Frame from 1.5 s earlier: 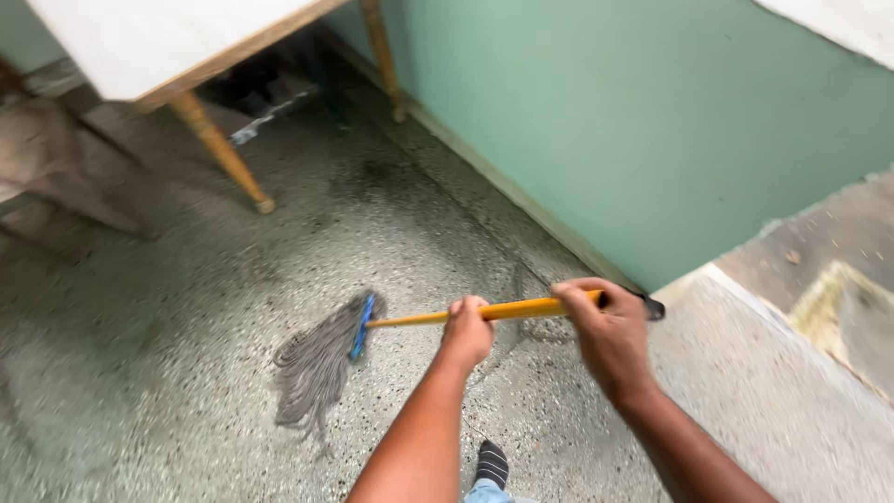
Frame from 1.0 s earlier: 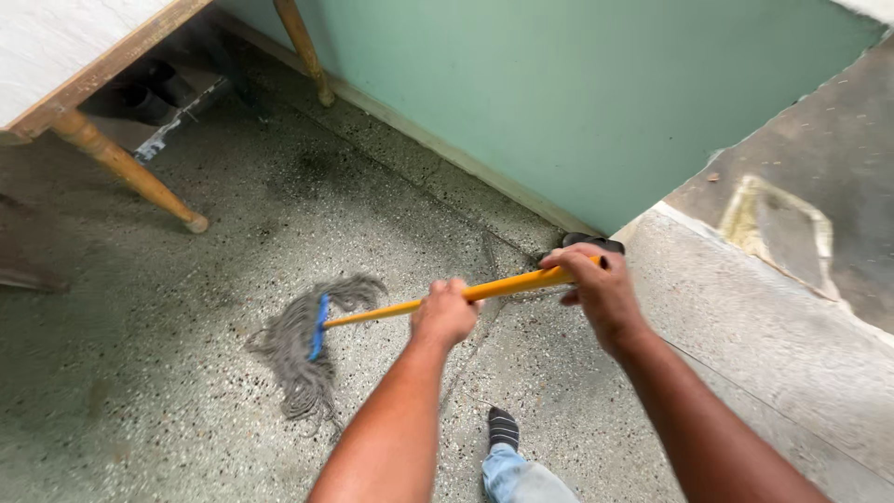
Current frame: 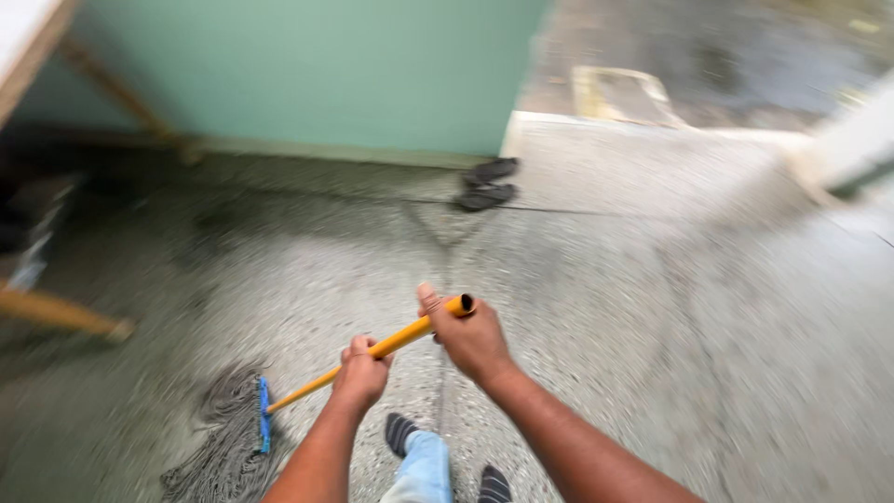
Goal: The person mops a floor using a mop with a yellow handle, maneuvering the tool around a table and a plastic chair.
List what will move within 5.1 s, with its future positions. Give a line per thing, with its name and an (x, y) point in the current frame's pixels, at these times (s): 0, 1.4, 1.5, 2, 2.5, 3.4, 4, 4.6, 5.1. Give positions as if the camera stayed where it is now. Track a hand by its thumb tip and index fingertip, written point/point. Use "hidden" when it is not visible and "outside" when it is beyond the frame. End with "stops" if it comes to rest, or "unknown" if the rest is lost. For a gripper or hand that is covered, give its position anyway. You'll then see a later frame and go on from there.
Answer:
string mop with yellow handle: (321, 381) outside outside outside outside outside outside outside outside
left hand: (390, 351)/(368, 343) outside/(232, 488) outside/(273, 500) outside outside outside outside outside outside
right hand: (419, 290)/(421, 311) outside outside outside outside outside outside outside outside

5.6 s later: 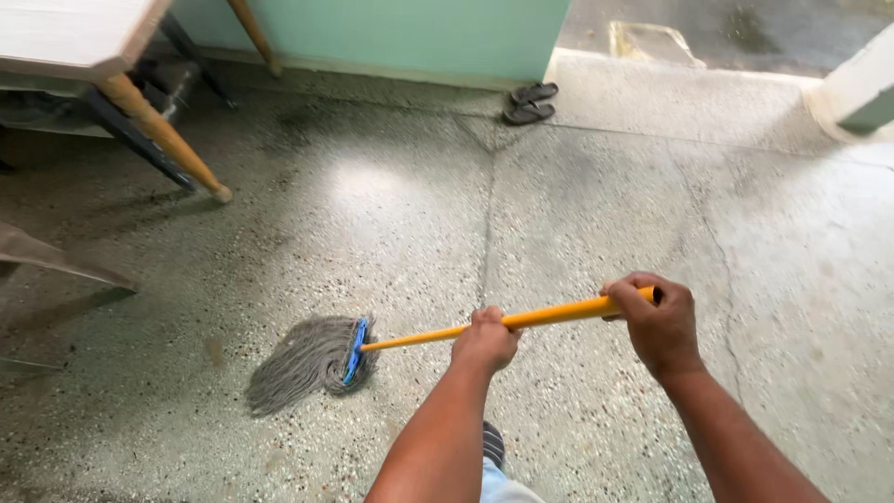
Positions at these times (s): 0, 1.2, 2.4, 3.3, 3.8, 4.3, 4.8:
string mop with yellow handle: (433, 335) (398, 457) outside (564, 318) (323, 434) (304, 373) (400, 237)
left hand: (517, 328)/(494, 320) (463, 406)/(439, 401) (526, 435)/(503, 439) (634, 308)/(607, 301) (384, 389)/(363, 386) (378, 329)/(353, 332) (483, 234)/(457, 231)
right hand: (615, 286)/(605, 294) (531, 353)/(533, 363) (603, 374)/(599, 378) (755, 262)/(739, 271) (421, 328)/(426, 335) (386, 264)/(394, 271) (524, 164)/(521, 184)

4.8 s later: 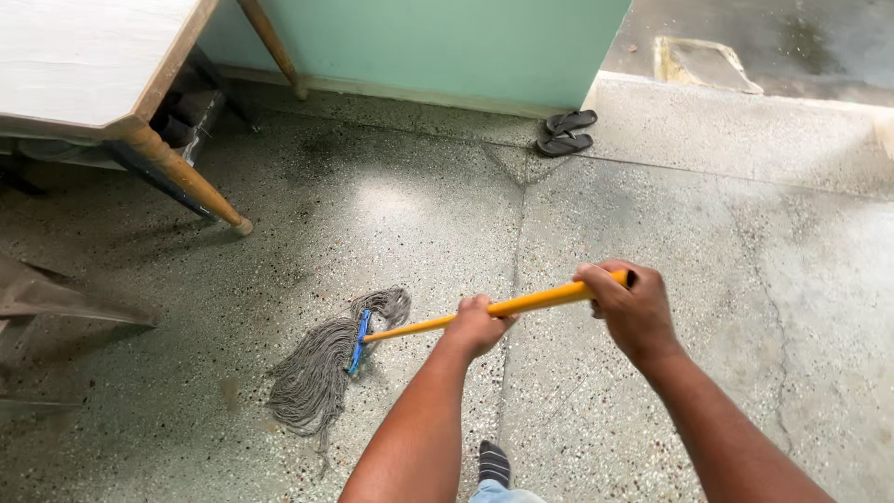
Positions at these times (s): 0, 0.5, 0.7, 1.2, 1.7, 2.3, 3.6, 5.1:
string mop with yellow handle: (426, 326) (303, 358) (225, 379) (222, 433) (271, 486) (74, 453) outside outside
left hand: (519, 313)/(488, 302) (403, 347)/(390, 336) (325, 362)/(312, 351) (324, 419)/(315, 405) (384, 487)/(372, 462) (197, 454)/(200, 432) (160, 497)/(166, 467) (71, 417)/(81, 394)
right hand: (581, 268)/(575, 286) (445, 304)/(444, 319) (348, 335)/(354, 349) (326, 435)/(339, 449) outside (137, 492)/(175, 488) outside (10, 450)/(40, 436)

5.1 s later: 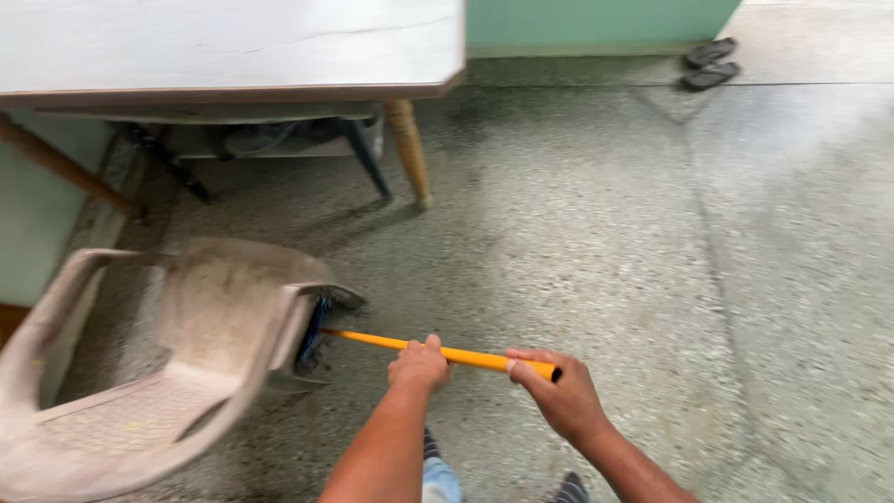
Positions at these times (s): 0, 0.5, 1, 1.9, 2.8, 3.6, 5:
string mop with yellow handle: (383, 342) (494, 360) (362, 331) (426, 348) (451, 355) (378, 357) (477, 354)
left hand: (445, 364)/(432, 346) (559, 378)/(533, 360) (433, 347)/(414, 334) (482, 360)/(472, 347) (523, 353)/(502, 343) (442, 363)/(424, 348) (556, 352)/(536, 341)
right hand: (514, 368)/(510, 359) (661, 369)/(648, 371) (485, 326)/(481, 325) (573, 354)/(572, 359) (621, 328)/(609, 340) (496, 360)/(497, 362) (675, 308)/(649, 333)

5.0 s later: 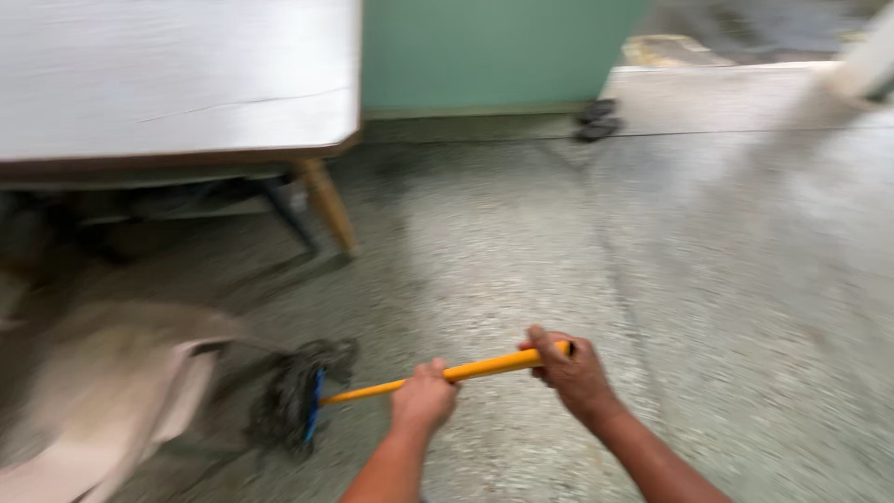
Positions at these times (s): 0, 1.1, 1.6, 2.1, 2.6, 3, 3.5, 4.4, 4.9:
string mop with yellow handle: (374, 390) (533, 367) (503, 390) outside (485, 493) (451, 493) outside outside outside
left hand: (458, 382)/(441, 374) (603, 371)/(581, 364) (580, 385)/(555, 376) (436, 491)/(414, 486) (543, 435)/(512, 429) (481, 445)/(469, 435) (301, 499)/(306, 483) outside outside/(395, 501)
right hand: (532, 328)/(520, 353) (737, 326)/(702, 351) (687, 347)/(664, 364) (495, 454)/(491, 460) (640, 362)/(616, 377) (569, 382)/(550, 390) (351, 478)/(349, 464) outside/(369, 488) outside

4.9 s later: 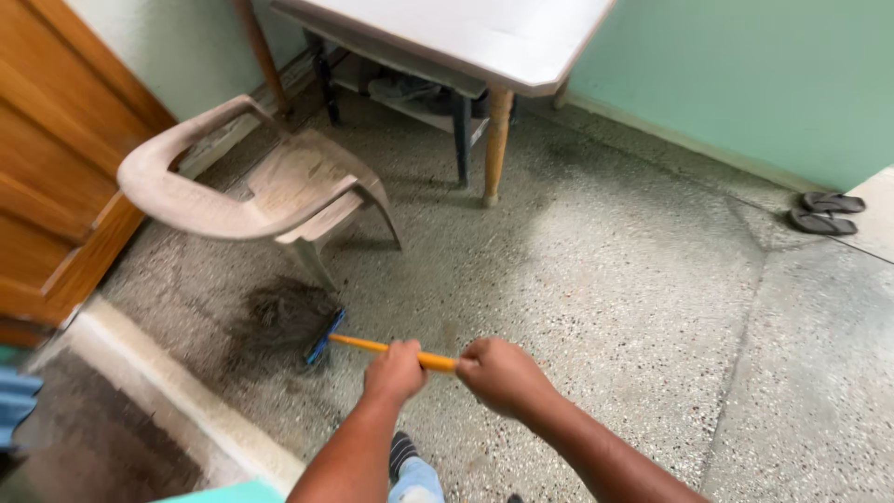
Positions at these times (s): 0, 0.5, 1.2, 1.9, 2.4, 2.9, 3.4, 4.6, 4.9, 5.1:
string mop with yellow handle: (369, 345) (304, 306) (223, 235) (292, 302) (351, 338) (278, 287) (165, 236) (270, 342) (264, 331) (239, 314)
left hand: (422, 367)/(415, 356) (351, 336)/(350, 318) (276, 267)/(277, 262) (364, 333)/(354, 323) (409, 368)/(400, 356) (340, 315)/(332, 306) (216, 267)/(220, 266) (332, 362)/(321, 348) (323, 351)/(313, 333) (302, 339)/(292, 320)
right hand: (462, 368)/(463, 374) (361, 327)/(371, 326) (262, 261)/(280, 255) (374, 339)/(381, 325) (437, 377)/(442, 370) (348, 307)/(361, 296) (198, 263)/(219, 260) (356, 359)/(356, 345) (344, 336)/(344, 328) (315, 321)/(313, 311)

